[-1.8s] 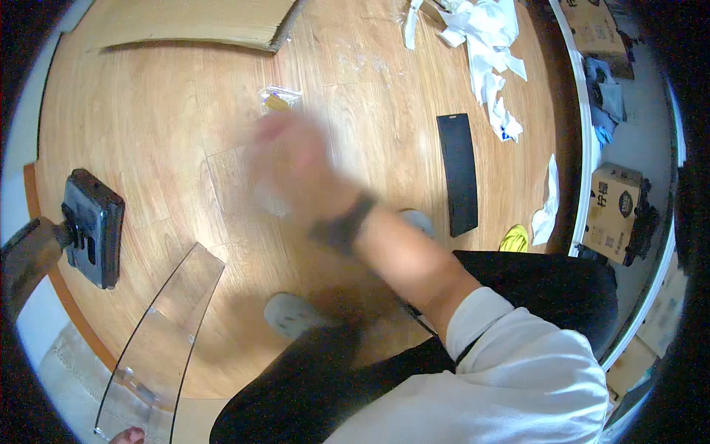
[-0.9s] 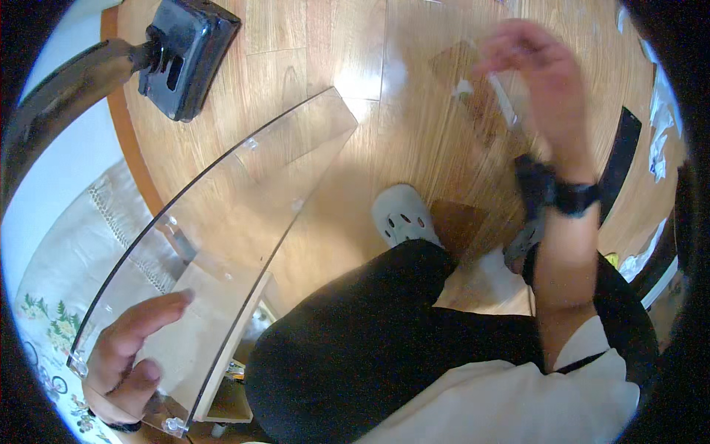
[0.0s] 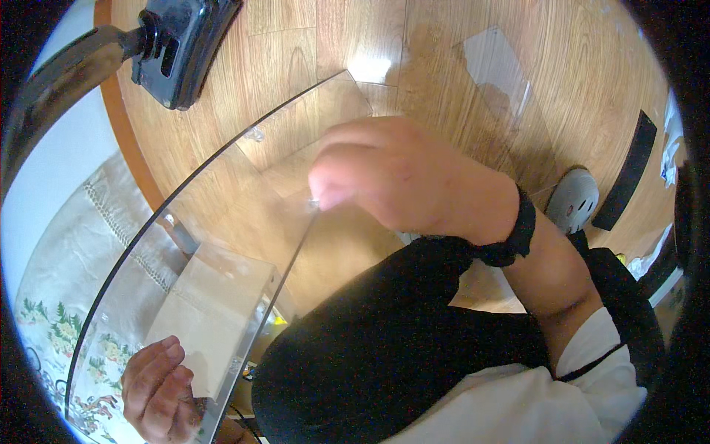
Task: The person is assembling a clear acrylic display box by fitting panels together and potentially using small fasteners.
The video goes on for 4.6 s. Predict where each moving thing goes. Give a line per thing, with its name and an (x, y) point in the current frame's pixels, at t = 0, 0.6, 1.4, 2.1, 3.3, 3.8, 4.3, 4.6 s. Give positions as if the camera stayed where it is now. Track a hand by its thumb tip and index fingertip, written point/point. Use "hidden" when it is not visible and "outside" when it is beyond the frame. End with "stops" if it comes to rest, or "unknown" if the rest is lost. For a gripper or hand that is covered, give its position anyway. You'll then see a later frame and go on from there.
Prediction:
clear acrylic display box assembly: (211, 239) (218, 238) (220, 219) (207, 226) (201, 226) (204, 225) (274, 214) (333, 121)
small clear fastener: (314, 204) (316, 202) (310, 196) (301, 197) (292, 197) (297, 192) hidden hidden
left hand: (204, 404)/(178, 373) (199, 353)/(219, 290) (231, 292)/(240, 241) (253, 266)/(261, 186) (222, 312)/(229, 250) (188, 393)/(149, 372) (260, 243)/(205, 230) (294, 224)/(233, 206)
right hand: (331, 198)/(335, 190) (330, 212)/(325, 193) (322, 215)/(314, 192) (316, 200)/(316, 192) (320, 184)/(315, 167) (333, 171)/(304, 116) (332, 126)/(290, 99) (268, 43)/(286, 40)

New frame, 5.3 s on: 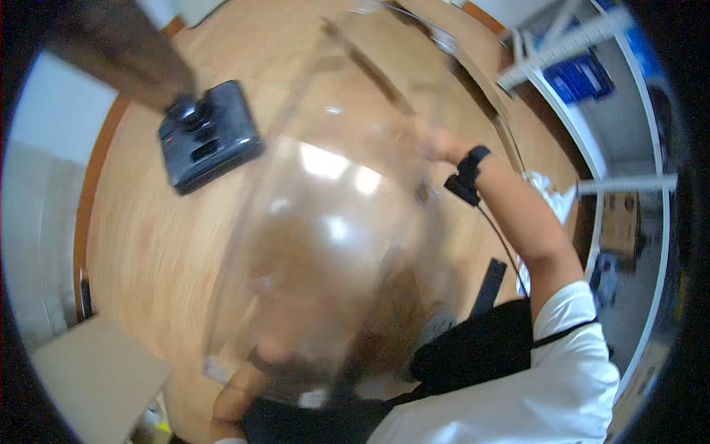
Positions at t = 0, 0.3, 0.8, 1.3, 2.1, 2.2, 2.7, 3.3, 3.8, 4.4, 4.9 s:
clear acrylic display box assembly: (327, 211) (296, 202) (233, 210) (261, 189) (267, 200) stops
small clear fastener: hidden hidden hidden (476, 210) (474, 233) (467, 239) (450, 281) hidden hidden hidden hidden
left hand: (306, 293)/(268, 263) (296, 288)/(257, 258) (257, 318)/(207, 277) (141, 366)/(79, 337) outside (338, 424)/(335, 413) (454, 282)/(452, 272) (421, 300)/(419, 293) (423, 301)/(422, 291) (418, 316)/(421, 305) (389, 352)/(384, 347)
right hand: (397, 144)/(387, 129) (499, 164)/(498, 159) (477, 220)/(477, 213) (478, 217)/(479, 215) (474, 235)/(474, 233) (469, 239)/(467, 239) (453, 276)/(444, 278) (479, 230)/(481, 227) (477, 223)/(477, 221) (485, 226)/(483, 224) (480, 228)/(480, 223)

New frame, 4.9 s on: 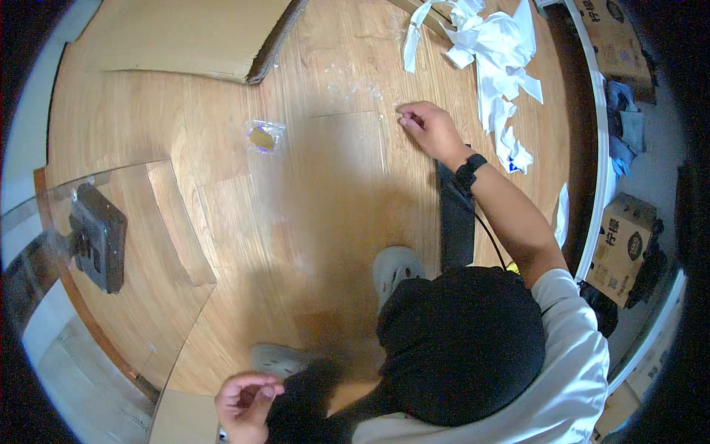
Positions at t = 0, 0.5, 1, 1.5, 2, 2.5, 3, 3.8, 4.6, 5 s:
small clear fastener: hidden hidden hidden hidden outside hidden hidden (187, 434) hidden hidden
left hand: (269, 387)/(264, 382) (266, 398)/(264, 394) (266, 403)/(266, 398) outside unknown
right hand: (406, 120)/(405, 111) (393, 125)/(396, 118) (393, 128)/(399, 127) (398, 125)/(398, 123) (423, 141)/(424, 139) outside outside (204, 440)/(190, 440) (196, 441)/(178, 432) outside

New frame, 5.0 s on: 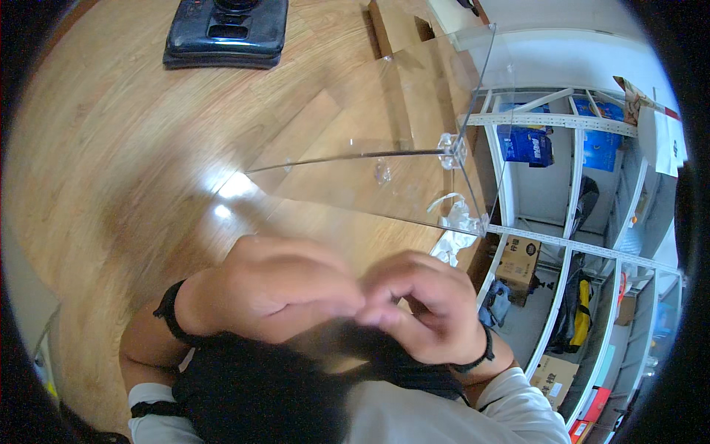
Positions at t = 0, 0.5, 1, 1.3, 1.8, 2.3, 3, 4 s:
clear acrylic display box assembly: (379, 158) (377, 164) (371, 173) (370, 178) (366, 176) (372, 188) (395, 190) (385, 180)
small clear fastener: hidden hidden hidden (388, 203) (407, 201) hidden hidden hidden
left hand: (351, 305)/(350, 299) (299, 229)/(300, 231) (340, 231)/(349, 230) (317, 214)/(325, 218) (309, 217)/(323, 219) (310, 232)/(310, 225) (303, 228)/(303, 225) (312, 218)/(311, 212)
right hand: (367, 321)/(376, 306) (473, 164)/(482, 153) (421, 188)/(418, 174) (397, 206)/(391, 194) (412, 200)/(405, 191) (417, 206)/(408, 201) (421, 207)/(401, 197) (353, 198)/(355, 193)

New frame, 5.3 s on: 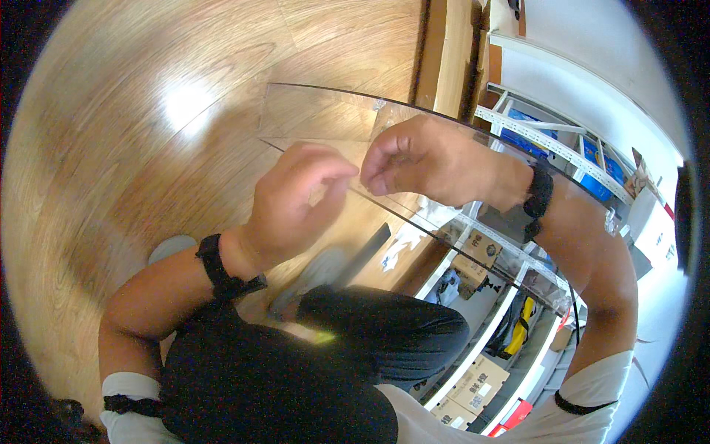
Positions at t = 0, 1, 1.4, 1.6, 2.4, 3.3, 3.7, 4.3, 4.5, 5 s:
clear acrylic display box assembly: (427, 169) (427, 166) (425, 166) (426, 167) (432, 164) (428, 170) (431, 162) (431, 173) (426, 181) (425, 190)
small clear fastener: (363, 186) (357, 176) (356, 173) hidden hidden (354, 172) (358, 166) (355, 176) (349, 181) hidden
left hand: (345, 180)/(351, 171) (341, 180)/(341, 165) (348, 176)/(355, 149) (347, 172)/(362, 146) (353, 160)/(373, 133) (341, 161)/(345, 146) (351, 161)/(344, 145) (338, 181)/(327, 156) (336, 197)/(364, 106) (335, 180)/(365, 111)
right hand: (374, 191)/(374, 186) (370, 184)/(363, 174) (370, 180)/(363, 174) (370, 177)/(361, 172) (371, 170)/(358, 168) (362, 173)/(355, 171) (363, 170)/(371, 178) (354, 177)/(361, 186) (356, 185)/(356, 189) (499, 248)/(487, 229)

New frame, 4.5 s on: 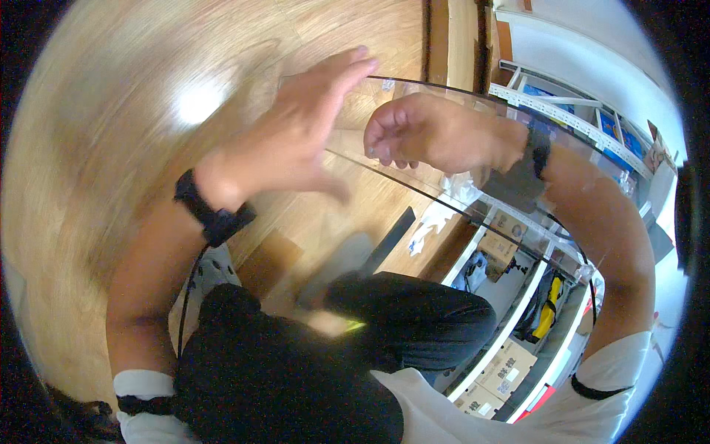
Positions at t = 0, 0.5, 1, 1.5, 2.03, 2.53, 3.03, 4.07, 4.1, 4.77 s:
clear acrylic display box assembly: (448, 149) (448, 161) (354, 72) outside (335, 3) (354, 43) (355, 85) (341, 107) (341, 109) (354, 119)
small clear fastener: hidden hidden hidden hidden (411, 169) (407, 170) (399, 175) (374, 178) (378, 178) (385, 173)
left hand: (358, 170)/(379, 75) (356, 156)/(381, 84) (281, 110)/(288, 58) (245, 98)/(250, 24) (282, 127)/(270, 69) (333, 165)/(318, 117) (349, 170)/(333, 117) (346, 167)/(333, 116) (347, 167)/(334, 116) (361, 177)/(357, 128)
right hand: (377, 156)/(378, 162) (527, 212)/(513, 195) (547, 221)/(542, 213) (415, 179)/(415, 176) (414, 171)/(413, 170) (436, 163)/(434, 160) (404, 181)/(394, 176) (378, 183)/(376, 180) (382, 182)/(379, 180) (388, 174)/(387, 174)

